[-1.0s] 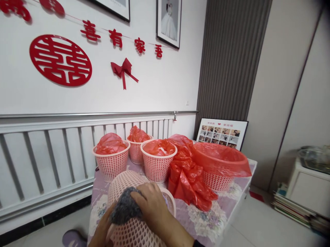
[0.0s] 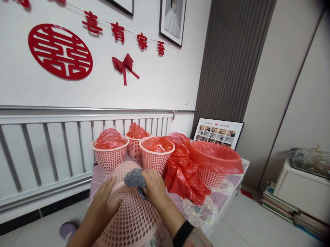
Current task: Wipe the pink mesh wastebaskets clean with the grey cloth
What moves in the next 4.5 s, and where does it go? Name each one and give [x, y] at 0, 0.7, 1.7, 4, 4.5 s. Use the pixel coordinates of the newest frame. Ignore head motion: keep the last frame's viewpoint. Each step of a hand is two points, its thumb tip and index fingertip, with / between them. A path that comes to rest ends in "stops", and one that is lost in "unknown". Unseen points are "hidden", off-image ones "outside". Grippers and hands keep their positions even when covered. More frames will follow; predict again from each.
grey cloth: [136, 180] [151, 201] [129, 182] [150, 180] [140, 182]
left hand: [116, 197]/[113, 179] [111, 189]/[113, 177] [125, 185]/[130, 177] [134, 202]/[138, 183] [119, 185]/[125, 177]
right hand: [143, 182]/[140, 175] [155, 197]/[154, 189] [135, 183]/[133, 175] [152, 180]/[150, 175] [144, 182]/[142, 176]

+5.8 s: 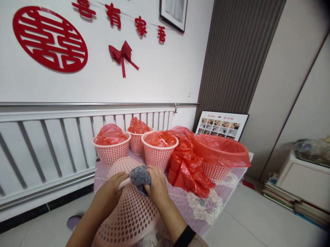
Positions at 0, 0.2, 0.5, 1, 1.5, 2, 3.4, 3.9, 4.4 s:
pink mesh wastebasket: [128, 202] [127, 201] [128, 202] [137, 202] [135, 204] [134, 204] [130, 206] stops
grey cloth: [140, 178] [152, 183] [158, 198] [142, 175] [140, 181] [160, 189] [159, 196] [126, 185] [154, 190]
left hand: [124, 183]/[130, 174] [121, 185]/[126, 176] [119, 185]/[124, 175] [123, 193]/[126, 180] [128, 188]/[134, 176] [123, 190]/[126, 179] [114, 195]/[117, 183] [120, 192]/[125, 179] [114, 196]/[119, 184]
right hand: [146, 180]/[144, 171] [155, 181]/[154, 174] [162, 190]/[162, 183] [148, 175]/[145, 169] [148, 182]/[144, 173] [163, 184]/[161, 177] [163, 188]/[162, 182] [135, 182]/[133, 177] [159, 188]/[156, 179]

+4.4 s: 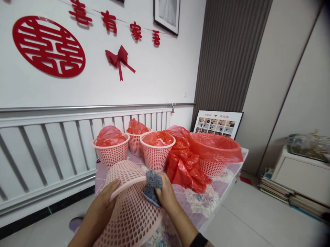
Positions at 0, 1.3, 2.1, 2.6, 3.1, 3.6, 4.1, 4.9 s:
pink mesh wastebasket: [130, 204] [131, 203] [134, 201] [135, 202] [136, 200] [141, 200] [138, 200] [141, 195]
grey cloth: [152, 187] [159, 198] [129, 182] [155, 184] [162, 187] [120, 191] [149, 180] [155, 174]
left hand: [115, 194]/[119, 183] [111, 199]/[116, 187] [123, 189]/[126, 179] [117, 195]/[120, 185] [119, 193]/[123, 183] [128, 189]/[127, 180] [119, 197]/[123, 185] [120, 200]/[119, 187]
right hand: [156, 185]/[154, 176] [162, 190]/[162, 182] [135, 180]/[133, 174] [159, 181]/[156, 173] [163, 182]/[164, 173] [126, 186]/[124, 186] [155, 180]/[151, 171] [159, 173]/[155, 166]

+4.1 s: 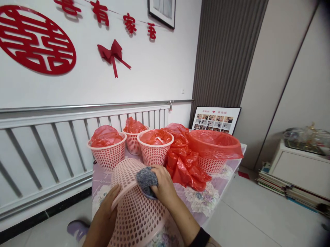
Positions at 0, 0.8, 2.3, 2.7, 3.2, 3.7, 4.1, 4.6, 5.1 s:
pink mesh wastebasket: [136, 202] [139, 197] [135, 200] [133, 200] [132, 201] [134, 202] [131, 205] stops
grey cloth: [146, 181] [153, 174] [131, 181] [130, 187] [158, 193] [157, 181] [122, 187] [151, 187] [158, 214]
left hand: [115, 201]/[119, 188] [116, 204]/[116, 190] [120, 193]/[126, 185] [123, 196]/[129, 185] [112, 203]/[115, 191] [110, 208]/[110, 195] [113, 195]/[118, 185] [110, 200]/[115, 188] [110, 200]/[113, 188]
right hand: [153, 181]/[149, 172] [157, 174]/[153, 166] [139, 181]/[135, 174] [137, 186]/[135, 179] [163, 188]/[161, 180] [160, 177]/[158, 170] [130, 184]/[126, 179] [157, 185]/[154, 176] [164, 199]/[164, 192]

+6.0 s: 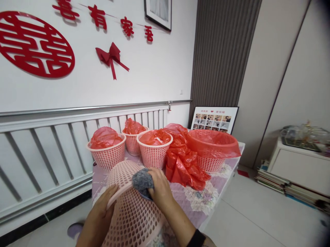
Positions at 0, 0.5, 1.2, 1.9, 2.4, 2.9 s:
pink mesh wastebasket: [131, 204] [132, 205] [134, 203] [144, 200] [143, 194] [143, 196]
grey cloth: [143, 182] [160, 205] [152, 174] [139, 201] [142, 198] [144, 195]
left hand: [113, 198]/[117, 187] [119, 195]/[123, 185] [121, 197]/[129, 185] [118, 203]/[124, 189] [114, 205]/[122, 192] [115, 206]/[123, 192]
right hand: [150, 183]/[146, 174] [166, 194]/[167, 185] [158, 181]/[155, 165] [141, 191]/[135, 180] unknown

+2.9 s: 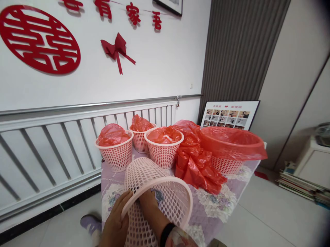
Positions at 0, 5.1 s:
pink mesh wastebasket: [154, 200] [167, 211]
grey cloth: [154, 197] [145, 239]
left hand: [124, 210]/[132, 194] [127, 231]/[136, 205]
right hand: [140, 196]/[138, 193] outside/[141, 237]

